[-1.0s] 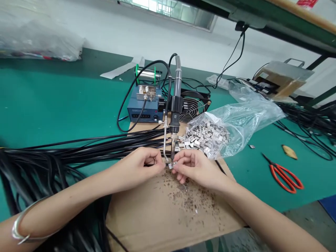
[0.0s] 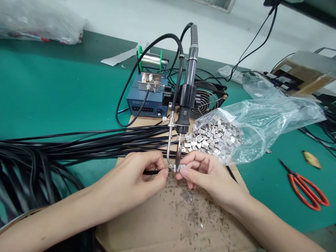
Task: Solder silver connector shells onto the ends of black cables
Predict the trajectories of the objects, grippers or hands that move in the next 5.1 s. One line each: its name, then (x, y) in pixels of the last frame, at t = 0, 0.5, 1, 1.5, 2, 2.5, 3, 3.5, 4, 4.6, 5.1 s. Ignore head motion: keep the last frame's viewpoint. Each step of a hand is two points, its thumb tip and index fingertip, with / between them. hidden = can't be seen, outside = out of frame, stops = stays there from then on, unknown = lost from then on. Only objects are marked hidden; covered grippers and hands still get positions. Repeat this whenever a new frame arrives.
silver connector shell: (180, 168) (181, 170) (181, 171) (180, 170) (180, 171) (181, 172) (180, 172) (181, 173) (180, 172) (180, 173) (181, 175)
left hand: (166, 171)/(160, 182) (168, 175)/(159, 185) (168, 176)/(158, 184) (166, 173)/(158, 185) (168, 175)/(159, 183) (172, 172)/(163, 183) (168, 173)/(163, 184) (172, 174)/(162, 185) (169, 175)/(163, 185) (170, 170)/(162, 183) (172, 175)/(164, 187)
right hand: (175, 176)/(180, 167) (178, 173)/(181, 168) (177, 174)/(181, 169) (175, 176)/(181, 170) (175, 175)/(180, 170) (178, 179)/(182, 172) (175, 175)/(180, 171) (177, 176)/(182, 173) (174, 181)/(180, 172) (174, 182)/(181, 172) (176, 178)/(183, 175)

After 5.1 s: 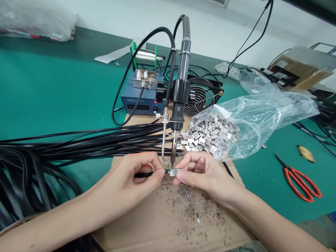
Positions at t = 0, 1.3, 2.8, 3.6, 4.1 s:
black flat cable: (143, 175) (143, 174) (95, 144) hidden hidden
left hand: (168, 172)/(160, 185) (168, 170)/(159, 184) (91, 144)/(89, 141) unknown
right hand: (172, 176)/(178, 173) (173, 173)/(177, 169) (195, 161)/(195, 161) (185, 160)/(187, 162) (187, 168)/(192, 172)

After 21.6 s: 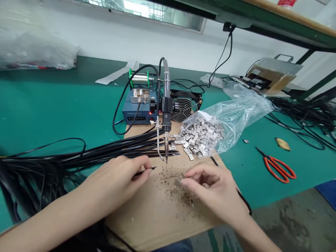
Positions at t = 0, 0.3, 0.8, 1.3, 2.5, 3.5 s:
black flat cable: (139, 174) (143, 168) (147, 169) stops
silver connector shell: (181, 182) (168, 163) stops
left hand: (148, 171)/(146, 180) (159, 164)/(155, 174) (160, 166)/(158, 176) stops
right hand: (179, 180)/(182, 182) (167, 168)/(169, 162) (166, 168)/(168, 161) (166, 169)/(169, 162) (167, 164)/(170, 160) (166, 165)/(170, 160)

